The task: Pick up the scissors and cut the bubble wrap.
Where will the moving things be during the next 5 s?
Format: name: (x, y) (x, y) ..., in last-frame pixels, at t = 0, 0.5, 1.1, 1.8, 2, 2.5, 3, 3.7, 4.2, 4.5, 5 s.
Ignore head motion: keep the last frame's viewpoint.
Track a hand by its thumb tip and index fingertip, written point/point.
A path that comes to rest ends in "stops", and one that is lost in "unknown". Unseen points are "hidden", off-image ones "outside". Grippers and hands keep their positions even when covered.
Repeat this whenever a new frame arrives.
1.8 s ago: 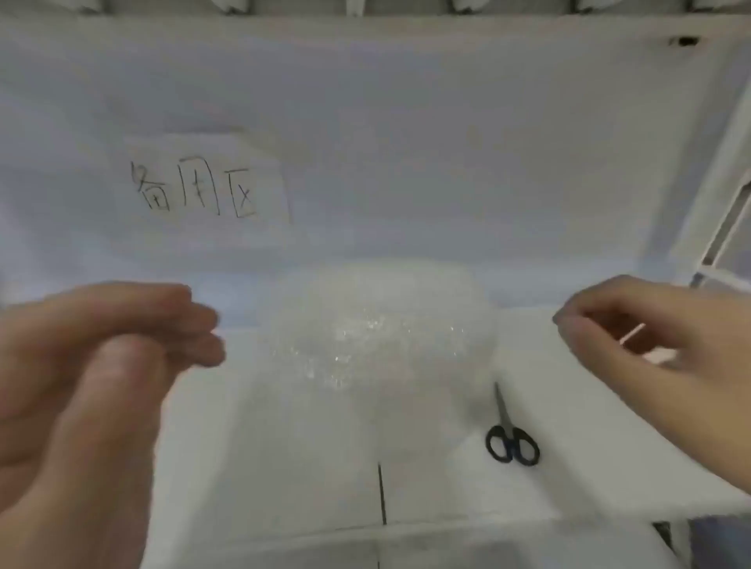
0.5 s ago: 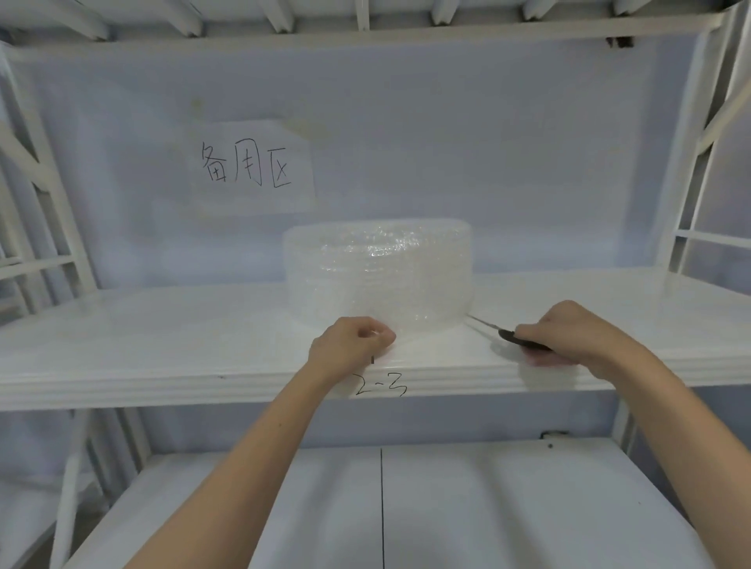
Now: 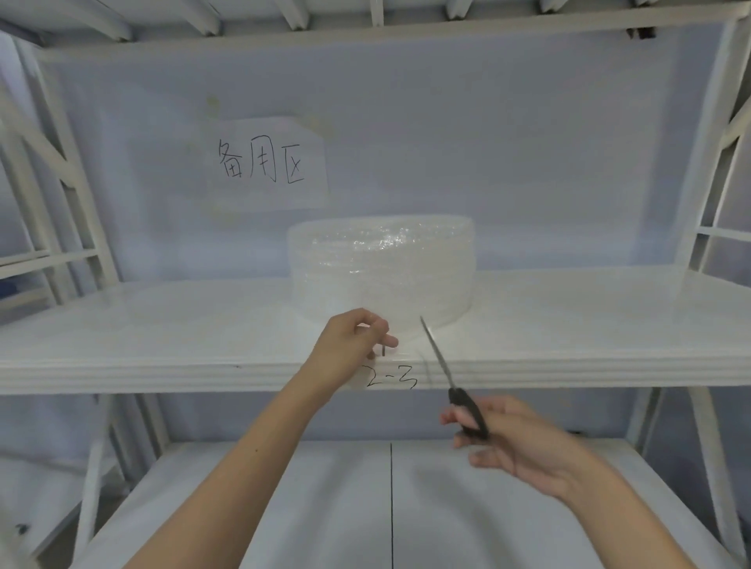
black-handled scissors: (455, 391) (392, 394) (396, 412) (367, 382) (365, 381) (363, 372) (361, 369) (359, 359) (358, 347) (358, 337) (356, 332)
left hand: (382, 321)/(387, 331) (345, 339)/(351, 348) (335, 340)/(341, 345) (341, 350)/(348, 358) (342, 349)/(348, 356) (350, 357)/(353, 368) (337, 319)/(341, 338) (341, 329)/(346, 344) (344, 333)/(348, 350) (348, 343)/(353, 359) (346, 354)/(347, 368)
right hand: (452, 423)/(446, 424) (388, 387)/(389, 431) (390, 409)/(396, 452) (361, 378)/(366, 417) (355, 380)/(368, 412) (355, 371)/(352, 399) (350, 377)/(366, 407) (345, 363)/(357, 396) (345, 348)/(351, 380) (347, 338)/(348, 372) (340, 335)/(358, 366)

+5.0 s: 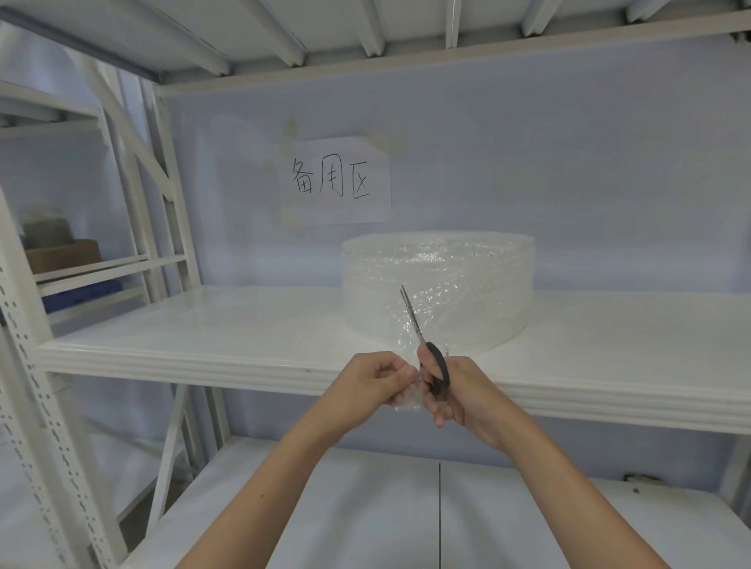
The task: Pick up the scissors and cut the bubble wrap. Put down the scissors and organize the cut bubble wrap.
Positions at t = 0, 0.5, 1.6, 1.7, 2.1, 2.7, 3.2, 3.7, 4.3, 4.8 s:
black-handled scissors: (425, 347) (424, 338) (566, 329) (561, 329) (550, 340) (543, 344) stops
small bubble wrap piece: hidden hidden (355, 371) (350, 370) (335, 374) (310, 357) (311, 342) (309, 337) (265, 334) (260, 337)
left hand: (414, 368)/(415, 383) (407, 381)/(407, 395) (353, 356)/(371, 362) (351, 350)/(367, 358) (334, 357)/(347, 347) (305, 338)/(319, 326) (297, 318)/(312, 314) (304, 318)/(304, 314) (249, 335)/(249, 320) (237, 349)/(254, 344)
right hand: (410, 350)/(426, 382) (410, 340)/(423, 378) (556, 335)/(582, 346) (556, 334)/(576, 345) (556, 347)/(567, 343) (361, 332)/(369, 353) (314, 322)/(316, 340) (300, 325)/(305, 336) (273, 316)/(276, 322) (275, 323)/(283, 325)

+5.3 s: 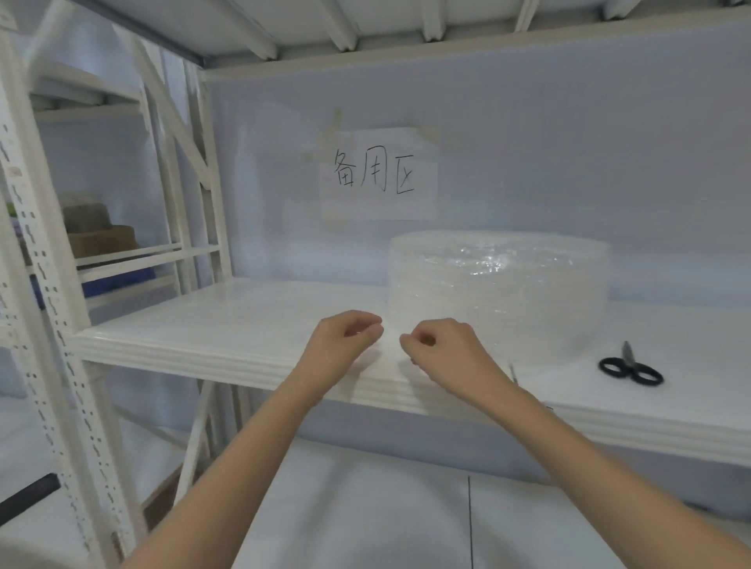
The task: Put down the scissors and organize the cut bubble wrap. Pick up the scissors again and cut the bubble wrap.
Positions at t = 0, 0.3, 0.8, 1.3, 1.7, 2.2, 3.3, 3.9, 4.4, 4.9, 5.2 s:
black-handled scissors: (630, 366) (632, 367) (635, 369) (738, 370) (597, 424) (543, 430) (522, 396) (515, 383) (524, 381) (525, 363) (524, 360)
left hand: (378, 327)/(383, 322) (493, 343)/(494, 342) (492, 360)/(495, 352) (494, 372)/(498, 376) (497, 358)/(498, 372) (495, 360)/(499, 373) (508, 359)/(503, 377) (491, 349)/(497, 368) (490, 332)/(499, 356) (499, 339)/(505, 359) (497, 343)/(503, 364)
right hand: (405, 336)/(414, 359) (606, 346)/(642, 378) (630, 374)/(651, 372) (743, 374)/(744, 395) (598, 446)/(593, 471) (553, 427)/(543, 477) (519, 403)/(523, 439) (514, 385)/(513, 425) (521, 381)/(528, 427) (521, 364)/(528, 412) (523, 356)/(526, 404)

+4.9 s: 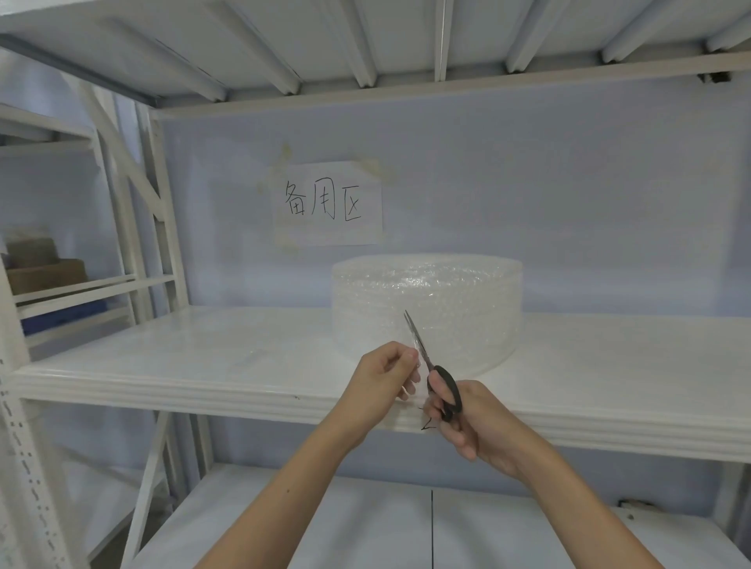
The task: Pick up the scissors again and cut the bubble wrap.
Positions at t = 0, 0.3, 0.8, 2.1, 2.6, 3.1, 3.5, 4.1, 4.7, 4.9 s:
black-handled scissors: (433, 372) (432, 369) (435, 394) (439, 370) (433, 364) (435, 373) (439, 369) (434, 360) (430, 346) (427, 338)
left hand: (414, 352)/(419, 369) (412, 356)/(417, 374) (403, 350)/(409, 371) (408, 332)/(419, 345) (405, 333)/(416, 351) (406, 331)/(413, 346) (408, 331)/(415, 349) (416, 344)/(421, 361) (415, 352)/(418, 370) (411, 359)/(416, 377)
right hand: (425, 373)/(435, 415) (427, 366)/(433, 409) (432, 400)/(435, 438) (433, 370)/(436, 412) (420, 366)/(428, 403) (429, 376)/(430, 413) (430, 364)/(431, 406) (426, 362)/(430, 397) (420, 341)/(429, 383) (415, 341)/(430, 378)

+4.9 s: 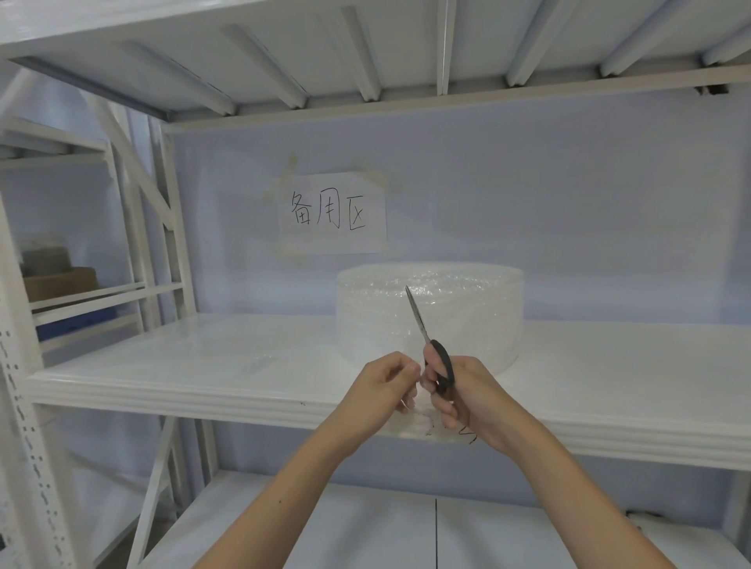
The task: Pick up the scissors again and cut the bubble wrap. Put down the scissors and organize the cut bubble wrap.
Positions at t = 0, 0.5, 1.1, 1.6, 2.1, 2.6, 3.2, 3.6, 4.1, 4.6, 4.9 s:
black-handled scissors: (429, 345) (533, 348) (532, 366) (531, 383) (531, 383) (531, 383) (531, 383) (531, 383) (531, 383) (531, 383) (547, 381)
small bubble wrap piece: hidden (389, 374) (388, 372) (377, 387) (366, 371) (318, 368) (277, 368) (266, 370) stops
left hand: (414, 366)/(419, 383) (388, 351)/(403, 360) (389, 347)/(403, 354) (375, 350)/(381, 338) (356, 371)/(374, 347) (317, 355)/(338, 352) (263, 374)/(274, 366) (251, 378)/(267, 374) (265, 371)/(280, 361) (402, 365)/(408, 365) (433, 375)/(434, 376)
right hand: (418, 348)/(432, 384) (520, 350)/(528, 383) (490, 342)/(494, 356) (372, 359)/(372, 371) (374, 350)/(366, 342) (330, 340)/(329, 338) (285, 350)/(289, 351) (277, 354)/(281, 357) (298, 345)/(294, 350) (523, 348)/(536, 375) (554, 372)/(583, 397)

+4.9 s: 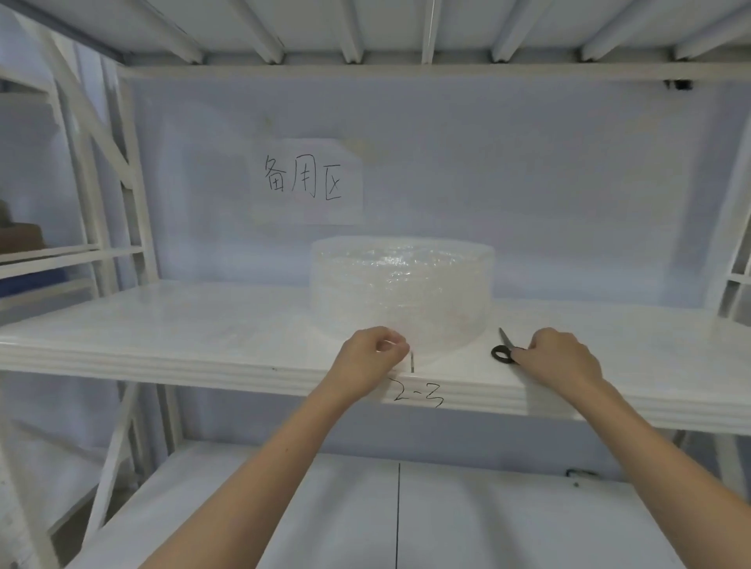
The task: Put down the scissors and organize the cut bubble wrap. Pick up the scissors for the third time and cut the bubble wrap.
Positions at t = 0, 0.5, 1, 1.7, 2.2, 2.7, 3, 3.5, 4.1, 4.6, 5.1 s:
black-handled scissors: (510, 350) (520, 352) (540, 384) (455, 426) (444, 387) (442, 387) (436, 384) (441, 385) (439, 379) (431, 373) (432, 374)
left hand: (405, 342)/(407, 344) (404, 347)/(408, 352) (407, 343)/(411, 344) (405, 351)/(407, 364) (409, 355)/(413, 366) (411, 362)/(413, 373) (412, 362)/(415, 371) (413, 342)/(415, 355) (412, 345)/(414, 359) (411, 341)/(414, 355) (398, 334)/(405, 348)
right hand: (517, 343)/(541, 365) (517, 354)/(542, 355) (538, 385)/(564, 415) (447, 426)/(451, 470) (436, 388)/(440, 425) (436, 392)/(443, 426) (428, 390)/(438, 418) (431, 395)/(444, 423) (427, 387)/(442, 416) (420, 381)/(432, 406) (421, 380)/(431, 412)

